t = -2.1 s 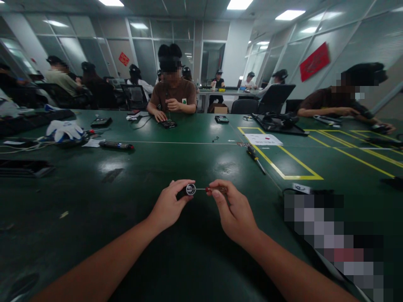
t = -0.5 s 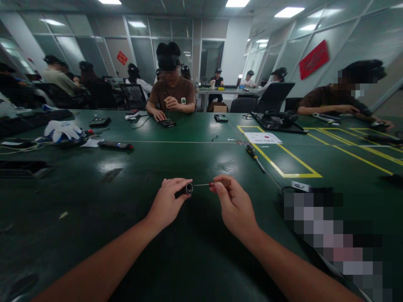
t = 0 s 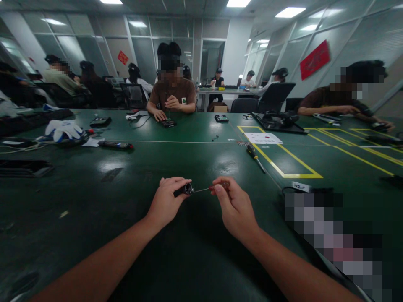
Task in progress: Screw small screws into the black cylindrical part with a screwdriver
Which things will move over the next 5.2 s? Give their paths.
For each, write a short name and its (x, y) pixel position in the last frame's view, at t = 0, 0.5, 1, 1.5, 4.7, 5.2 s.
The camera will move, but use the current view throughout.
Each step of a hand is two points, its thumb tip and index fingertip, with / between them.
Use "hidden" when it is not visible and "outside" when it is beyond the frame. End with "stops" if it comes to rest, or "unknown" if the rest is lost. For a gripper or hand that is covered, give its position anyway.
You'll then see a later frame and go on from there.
left hand: (186, 192)/(192, 182) (184, 192)/(190, 182) (184, 196)/(192, 188) (191, 199)/(192, 194) unknown

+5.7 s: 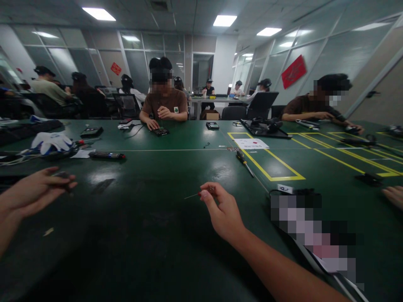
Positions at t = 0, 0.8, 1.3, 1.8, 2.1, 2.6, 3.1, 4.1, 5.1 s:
black cylindrical part with silver rim: (63, 179) (186, 201) (183, 198) (183, 196) (183, 193) (187, 198) stops
small red-handled screwdriver: (201, 194) (205, 203) (204, 192) (203, 193) (204, 192) (205, 196) (207, 194) (204, 195) (203, 197)
left hand: (81, 182)/(81, 167) (196, 210)/(193, 192) (189, 203)/(189, 189) (189, 201)/(187, 189) (188, 200)/(187, 185) (190, 204)/(192, 190) stops
right hand: (203, 191)/(199, 189) (211, 185)/(206, 193) (211, 189)/(206, 186) (208, 193)/(203, 188) (210, 192)/(205, 188) (207, 195)/(204, 196) (210, 191)/(210, 187) (208, 191)/(204, 195) (201, 197)/(198, 196)

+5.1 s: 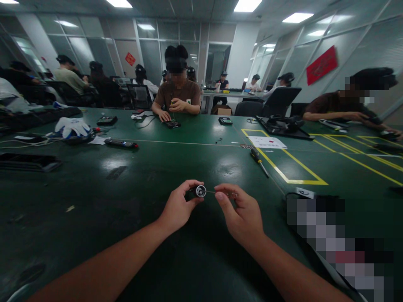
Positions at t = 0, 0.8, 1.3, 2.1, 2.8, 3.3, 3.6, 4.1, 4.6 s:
small red-handled screwdriver: (220, 192) (220, 189) (220, 194) (220, 190) (221, 186) (222, 184) (222, 185) (223, 182) (220, 186)
right hand: (218, 192)/(215, 191) (224, 187)/(221, 187) (226, 187)/(217, 189) (223, 189)/(221, 186) (224, 185)/(224, 181) (224, 181)/(226, 179) (227, 178)/(224, 184) (227, 177)/(226, 177) (222, 175)/(219, 180)

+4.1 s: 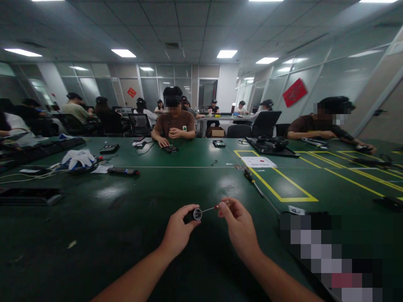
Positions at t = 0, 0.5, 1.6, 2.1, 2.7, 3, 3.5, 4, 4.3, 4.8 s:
small red-handled screwdriver: (218, 206) (215, 211) (217, 212) (219, 210) (217, 212) (218, 213) (214, 216) (216, 218) (215, 215) (219, 209)
right hand: (221, 201)/(221, 201) (216, 200)/(215, 204) (221, 208)/(218, 206) (225, 201)/(221, 206) (223, 209)/(219, 207) (223, 209)/(218, 207) (216, 218)/(213, 212) (222, 213)/(219, 211) (219, 212)/(217, 210) (227, 202)/(223, 203)

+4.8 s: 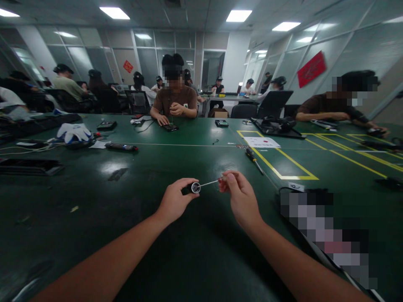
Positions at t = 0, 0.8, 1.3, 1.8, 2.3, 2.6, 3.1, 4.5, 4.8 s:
small red-handled screwdriver: (219, 180) (204, 200) (200, 200) (212, 189) (212, 188) (211, 192) (213, 186) (211, 193) (214, 190)
right hand: (228, 173)/(223, 175) (205, 205)/(198, 203) (190, 230)/(192, 207) (215, 190)/(210, 185) (213, 191)/(208, 185) (214, 190)/(207, 190) (216, 184)/(212, 182) (214, 189)/(206, 197) (217, 186)/(217, 186)

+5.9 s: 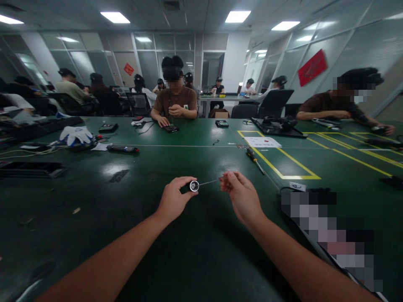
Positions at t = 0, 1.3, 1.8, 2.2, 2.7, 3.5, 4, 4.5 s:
small red-handled screwdriver: (219, 180) (214, 185) (218, 181) (214, 184) stops
right hand: (228, 171)/(224, 175) (217, 182)/(216, 180) (227, 172)/(222, 176) (219, 184)/(215, 180) (218, 184)/(213, 181) (215, 189)/(209, 186) (217, 184)/(212, 182) (218, 183)/(214, 181)

